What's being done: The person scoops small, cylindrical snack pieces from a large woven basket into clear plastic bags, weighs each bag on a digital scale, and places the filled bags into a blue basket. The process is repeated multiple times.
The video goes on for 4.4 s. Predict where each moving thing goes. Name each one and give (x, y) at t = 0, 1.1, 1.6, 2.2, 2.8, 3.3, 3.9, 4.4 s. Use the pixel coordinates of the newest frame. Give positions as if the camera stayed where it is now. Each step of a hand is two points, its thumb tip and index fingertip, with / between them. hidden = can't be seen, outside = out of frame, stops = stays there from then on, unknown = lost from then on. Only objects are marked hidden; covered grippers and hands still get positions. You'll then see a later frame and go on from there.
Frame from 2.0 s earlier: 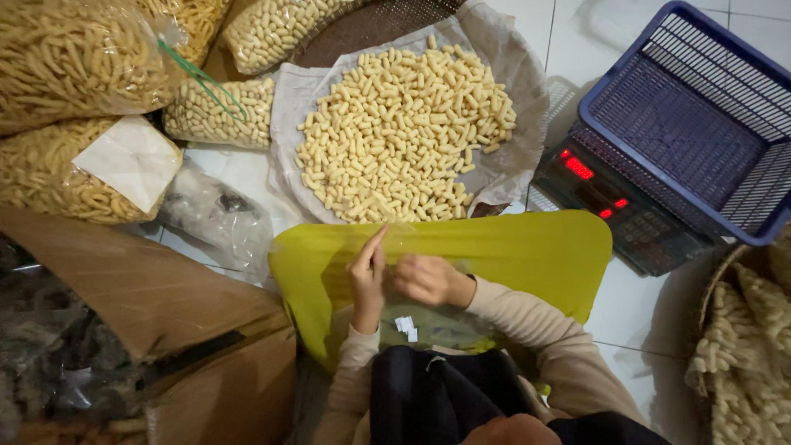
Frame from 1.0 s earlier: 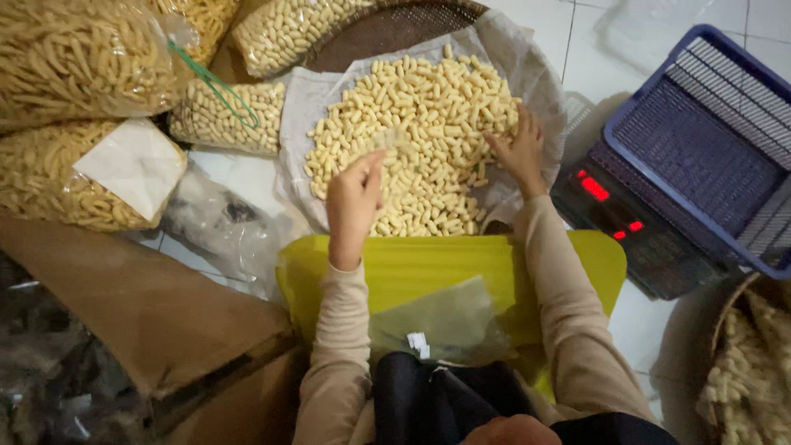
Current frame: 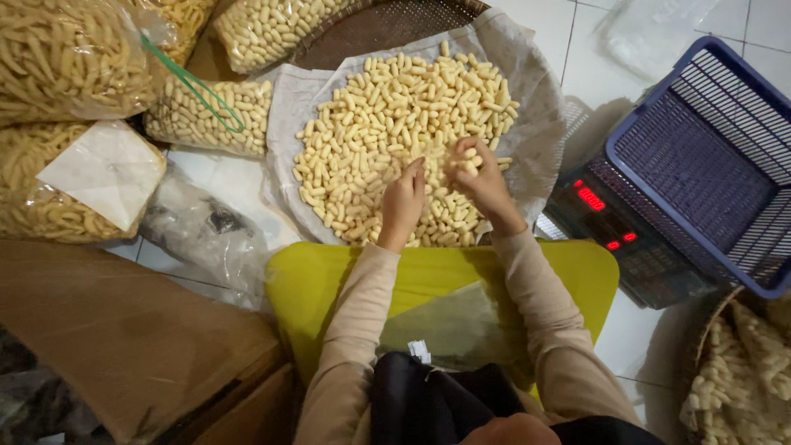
clear plastic snack bag: (420, 161) (422, 180) (428, 176) (428, 176) (435, 187) (434, 183) (412, 164) (433, 183)
left hand: (421, 173)/(422, 161) (408, 166)/(416, 155) (426, 180)/(428, 171) (398, 173)/(414, 167) (432, 190)/(434, 163) (439, 193)/(440, 160) (383, 172)/(392, 168) (431, 193)/(433, 161)
right hand: (449, 170)/(455, 154) (426, 189)/(431, 156) (435, 182)/(439, 159) (424, 241)/(430, 219) (444, 174)/(449, 163) (453, 167)/(457, 158) (409, 224)/(410, 201) (456, 168)/(461, 156)

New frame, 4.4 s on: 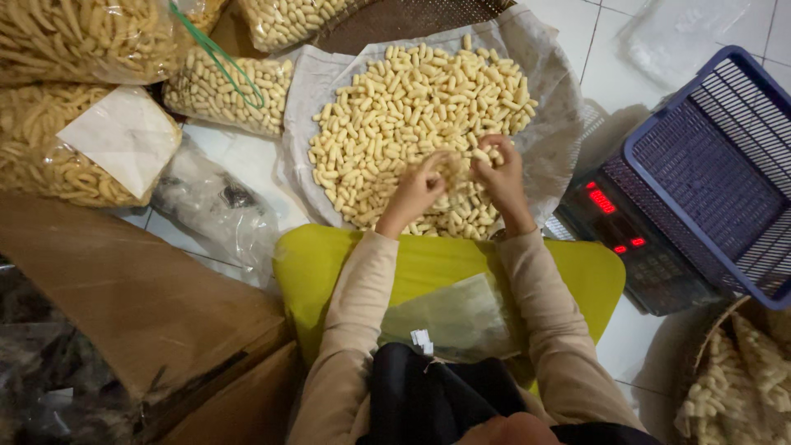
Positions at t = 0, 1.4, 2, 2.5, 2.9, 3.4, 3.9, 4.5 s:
clear plastic snack bag: (447, 172) (411, 151) (433, 154) (437, 159) (422, 162) (431, 165) (438, 163) (440, 179)
left hand: (445, 182)/(450, 149) (373, 149)/(378, 149) (410, 162)/(411, 137) (416, 166)/(414, 134) (394, 162)/(393, 132) (404, 171)/(409, 139) (421, 178)/(426, 140) (413, 175)/(410, 172)
right hand: (472, 158)/(478, 147) (441, 194)/(441, 171) (473, 150)/(484, 133) (479, 151)/(482, 135) (446, 220)/(446, 200) (481, 151)/(487, 143) (448, 182)/(442, 166) (456, 211)/(450, 188)

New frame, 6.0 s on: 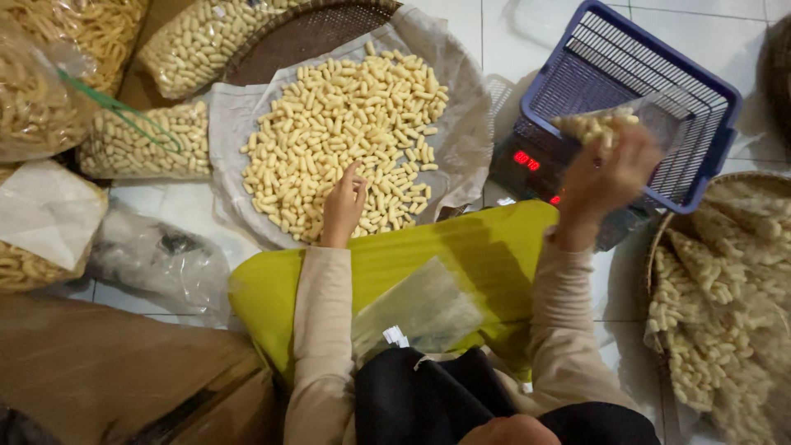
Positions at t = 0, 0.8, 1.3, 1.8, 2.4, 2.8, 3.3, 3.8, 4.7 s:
clear plastic snack bag: (608, 126) (629, 139) stops
right hand: (600, 144)/(599, 137) (396, 192)/(402, 194) (383, 238)/(371, 208) (408, 190)/(405, 179) (685, 113)/(692, 109) (666, 129)/(667, 132) (378, 227)/(362, 196) (391, 185)/(391, 176) (534, 144)/(526, 132)

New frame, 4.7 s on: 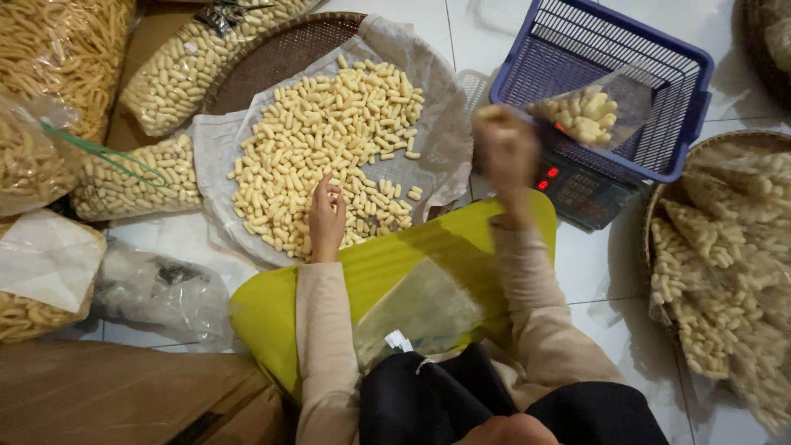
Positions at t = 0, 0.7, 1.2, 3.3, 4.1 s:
clear plastic snack bag: (588, 114) (588, 114) (588, 114) outside (469, 288)
light woven basket of bagged snacks: (733, 253) (733, 253) (733, 253) (733, 253) outside
left hand: (341, 193)/(330, 170) (346, 191)/(334, 167) (344, 195)/(335, 174) (425, 301)/(422, 275) (487, 315)/(433, 264)
right hand: (496, 130)/(487, 119) (675, 68)/(683, 62) (456, 164)/(459, 158) outside (658, 199)/(665, 197)

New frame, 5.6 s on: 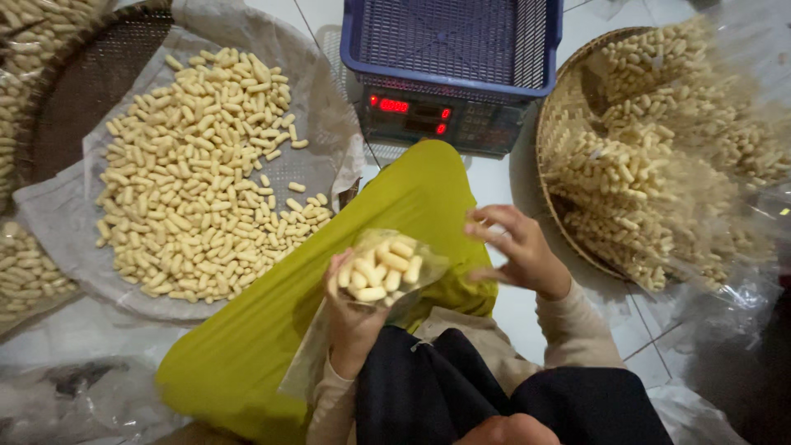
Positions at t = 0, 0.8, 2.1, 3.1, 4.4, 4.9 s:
clear plastic snack bag: hidden hidden hidden (322, 286) (295, 188) (292, 184)
left hand: (396, 291)/(334, 256) (382, 286)/(365, 252) (366, 283)/(356, 267) (288, 274)/(281, 273) (275, 214)/(270, 198) (276, 217)/(265, 202)

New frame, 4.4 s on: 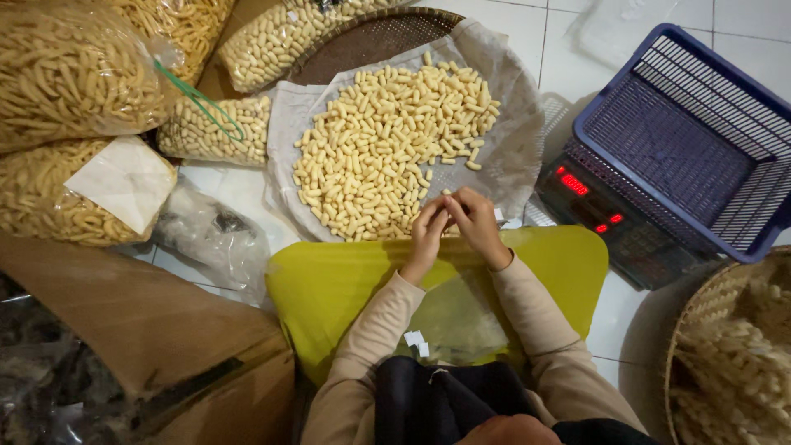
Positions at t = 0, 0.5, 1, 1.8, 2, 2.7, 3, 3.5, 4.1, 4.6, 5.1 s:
clear plastic snack bag: (476, 201) (477, 197) (481, 195) (442, 207) (436, 195) (478, 213) (396, 161) (349, 189) (414, 161) (411, 159) (371, 174)
left hand: (444, 211)/(448, 198) (446, 214)/(445, 197) (444, 212)/(449, 197) (428, 207)/(432, 191) (417, 202)/(424, 191) (497, 260)/(495, 261) (384, 186)/(389, 175) (328, 168)/(332, 156) (420, 167)/(412, 146) (409, 165)/(397, 136) (348, 167)/(356, 157)
right hand: (447, 200)/(450, 205) (446, 203)/(455, 206) (443, 205)/(456, 208) (449, 216)/(459, 218) (445, 231)/(451, 227) (437, 214)/(438, 183) (441, 224)/(431, 206) (367, 221)/(346, 187) (426, 143)/(429, 128) (452, 135)/(455, 111) (380, 224)/(372, 182)

